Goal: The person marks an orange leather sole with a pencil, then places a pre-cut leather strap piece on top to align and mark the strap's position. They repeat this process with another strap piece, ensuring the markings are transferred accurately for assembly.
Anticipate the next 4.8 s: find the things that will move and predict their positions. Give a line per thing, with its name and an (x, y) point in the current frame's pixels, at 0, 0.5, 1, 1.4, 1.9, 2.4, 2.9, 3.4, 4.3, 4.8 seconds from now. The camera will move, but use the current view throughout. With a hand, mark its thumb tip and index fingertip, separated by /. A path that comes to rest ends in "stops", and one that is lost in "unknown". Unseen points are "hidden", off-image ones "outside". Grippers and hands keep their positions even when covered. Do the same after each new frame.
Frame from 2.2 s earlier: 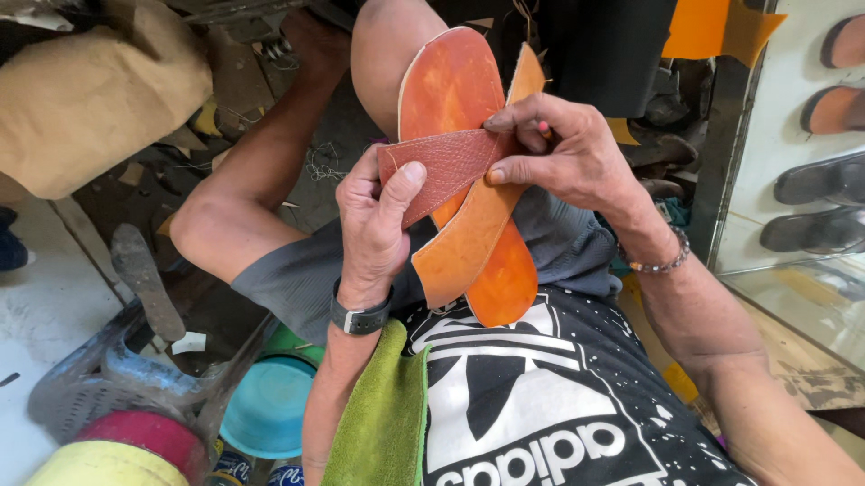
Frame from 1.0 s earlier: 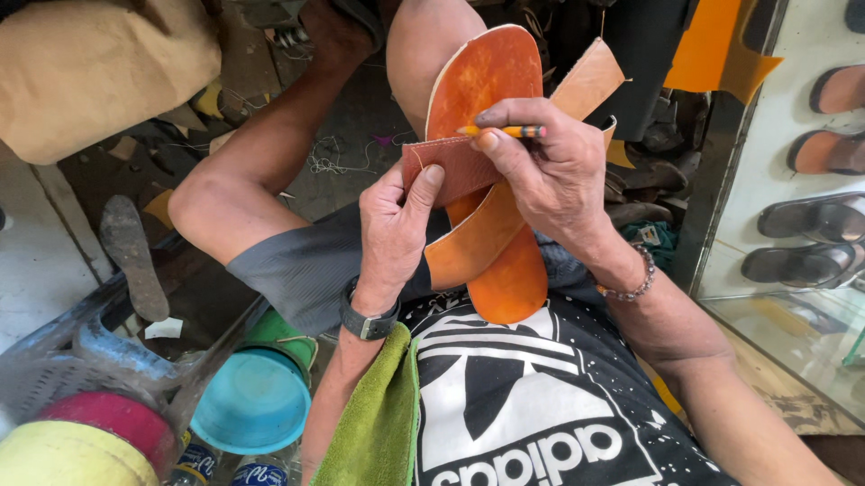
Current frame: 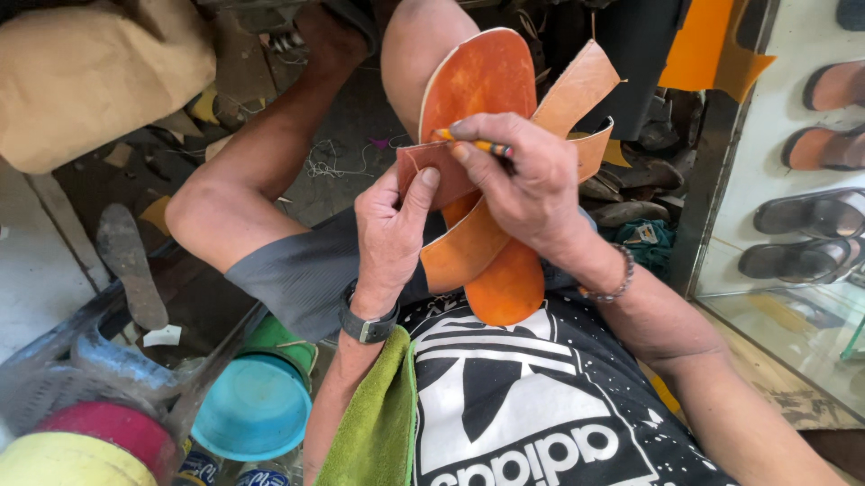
crossed brown and tan leather straps: (489, 186) (492, 183) (490, 183) (491, 183) (490, 182) (488, 180) (491, 182) (503, 175) (501, 169) (505, 160)
short yellow pencil: (476, 143) (472, 150) (479, 150) (480, 148) (481, 149) (478, 146) (476, 133) (621, 101) (596, 115) (611, 85)
left hand: (431, 169)/(444, 171) (437, 165)/(447, 171) (435, 165)/(447, 163) (435, 167)/(446, 163) (434, 166)/(444, 159) (432, 168)/(441, 162) (434, 173)/(440, 165) (436, 175)/(442, 165) (428, 163)/(424, 196) (431, 158)/(434, 174)
right hand: (451, 139)/(449, 126) (453, 147)/(454, 135) (462, 146)/(462, 134) (463, 144)/(464, 134) (462, 145)/(462, 133) (459, 141)/(460, 131) (458, 125)/(459, 120) (602, 92)/(595, 101) (604, 96)/(579, 114) (617, 64)/(592, 91)

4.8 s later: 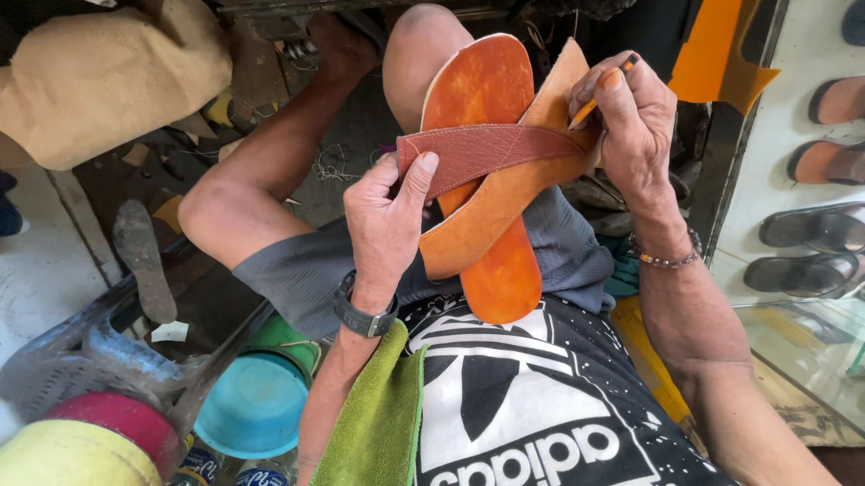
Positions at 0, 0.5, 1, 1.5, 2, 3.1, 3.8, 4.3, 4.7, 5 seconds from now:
crossed brown and tan leather straps: (500, 162) (501, 159) (491, 169) (488, 172) (488, 171) (476, 166) (487, 158) stops
short yellow pencil: (603, 92) (607, 84) (514, 158) (470, 142) (466, 141) (488, 122) (472, 189) stops
left hand: (429, 158)/(432, 174) (426, 153)/(429, 168) (419, 157)/(423, 160) (416, 160)/(423, 164) (416, 160)/(422, 156) (425, 155)/(417, 183) (422, 156)/(426, 159) stops
right hand: (608, 71)/(585, 97) (620, 56)/(592, 86) (498, 157)/(496, 144) (453, 143)/(447, 130) (451, 138)/(445, 126) (487, 118)/(478, 111) (453, 189)/(456, 185) stops

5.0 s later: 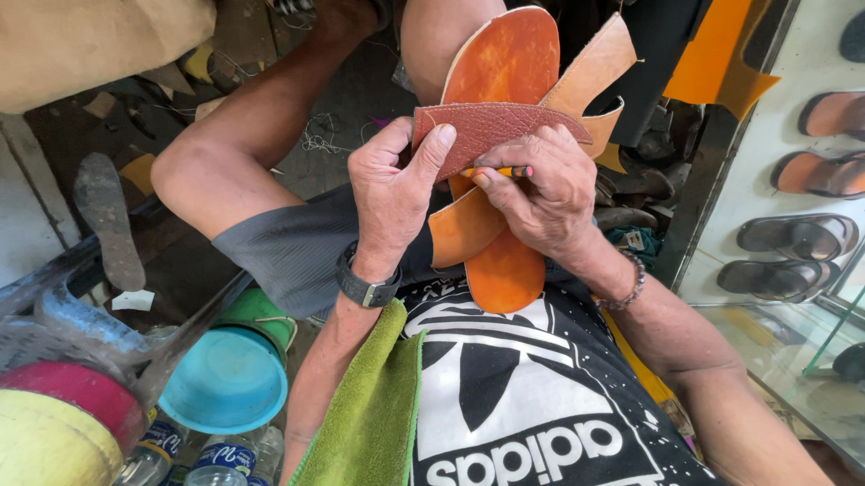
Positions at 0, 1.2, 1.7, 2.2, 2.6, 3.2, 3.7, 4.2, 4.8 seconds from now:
orange leather sole: (503, 165) (506, 159) (500, 157) (452, 147) (419, 143) (394, 106) (392, 104) (392, 102) (387, 97)
short yellow pencil: (497, 171) (597, 133) (589, 120) (581, 106) (574, 94) (602, 138) (573, 145) (566, 145) (564, 135)
left hand: (439, 132)/(440, 137) (419, 111)/(425, 145) (487, 251)/(498, 244) (342, 189)/(338, 152) (403, 171)/(389, 141) (425, 137)/(433, 143) (429, 134)/(433, 142) (430, 133)/(433, 137) (426, 130)/(428, 131)
right hand: (478, 169)/(482, 165) (590, 116)/(582, 136) unknown

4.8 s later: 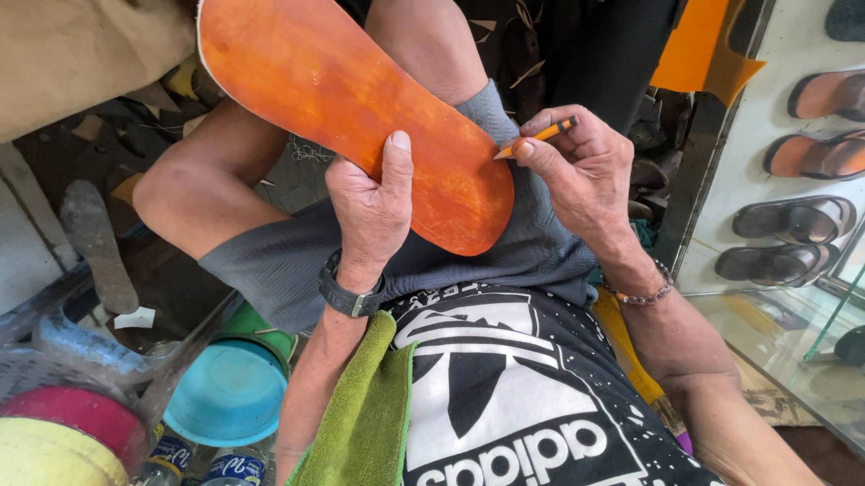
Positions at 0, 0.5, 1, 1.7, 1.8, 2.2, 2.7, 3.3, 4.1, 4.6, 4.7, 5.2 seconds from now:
orange leather sole: (355, 111) (353, 106) (356, 107) (365, 112) (363, 110) (363, 110) (361, 111) (356, 107) (384, 138) (383, 145) (391, 150) (436, 137)
short yellow pencil: (535, 139) (515, 110) (486, 83) (536, 137) (536, 135) (556, 137) (545, 143) (504, 95) (564, 144) (557, 128) (560, 120) (572, 27)
left hand: (398, 141)/(401, 142) (393, 130)/(398, 148) (395, 130)/(391, 169) (401, 136)/(409, 141) (400, 135)/(406, 142) (396, 136)/(402, 142) (397, 135)/(404, 140) (394, 127)/(391, 168) (401, 162)/(430, 161) (293, 147)/(306, 132) (297, 160)/(309, 136) (296, 179)/(330, 148)
right hand: (514, 139)/(525, 125) (490, 118)/(503, 107) (459, 91)/(475, 83) (509, 134)/(518, 127) (508, 132)/(517, 122) (536, 135)/(545, 123) (526, 142)/(538, 129) (477, 97)/(491, 93) (552, 148)/(556, 138) (541, 128)/(551, 117) (539, 124)/(551, 115) (552, 21)/(567, 27)

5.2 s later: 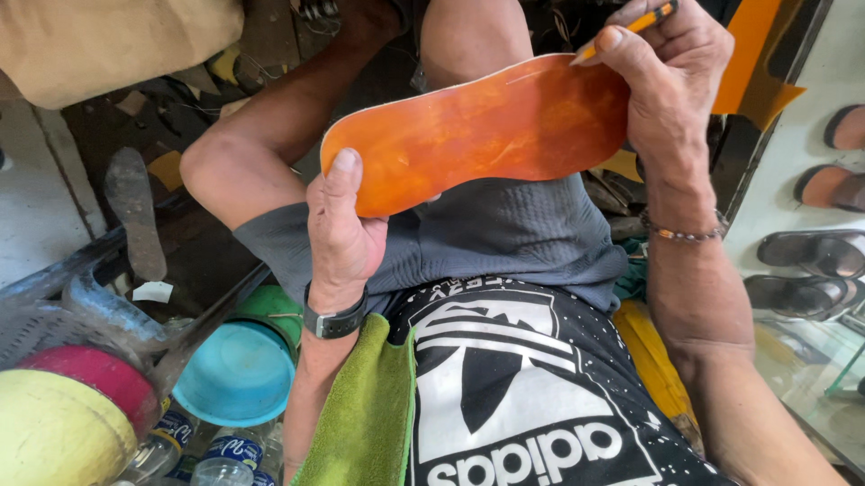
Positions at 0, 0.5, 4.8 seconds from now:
orange leather sole: (480, 130) (473, 129) (448, 115)
short yellow pencil: (624, 32) (581, 50) hidden
left hand: (345, 157)/(377, 132) (377, 140)/(410, 117) (385, 140)/(352, 84)
right hand: (605, 26)/(618, 32) (577, 44)/(579, 45) (804, 2)/(790, 35)

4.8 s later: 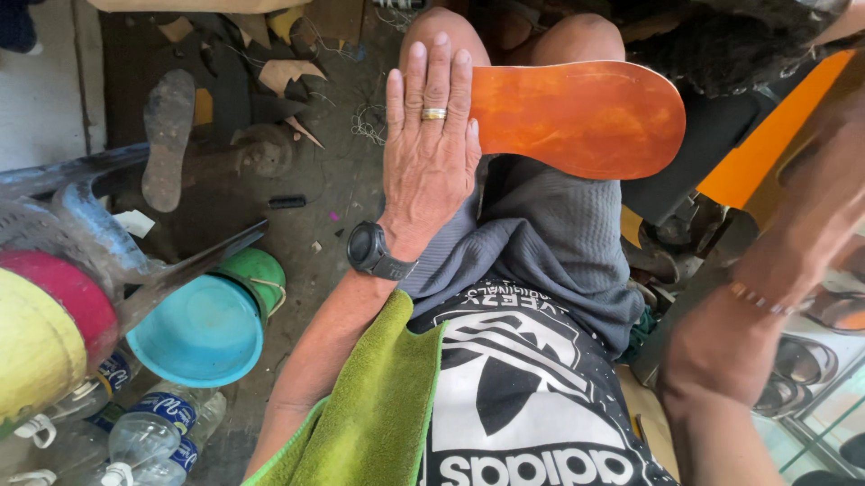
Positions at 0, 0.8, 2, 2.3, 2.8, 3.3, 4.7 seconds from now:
orange leather sole: (543, 115) (539, 113) (521, 114) (518, 116) (536, 112) (545, 110) (555, 110)
short yellow pencil: hidden (579, 139) (611, 116) (597, 113) (534, 152) (515, 152) (510, 149)
right hand: (858, 114)/(839, 139) (601, 112)/(595, 129) (593, 107)/(615, 113) (608, 99)/(600, 108) (538, 143)/(534, 147) (509, 147)/(512, 144) (494, 146)/(502, 144)

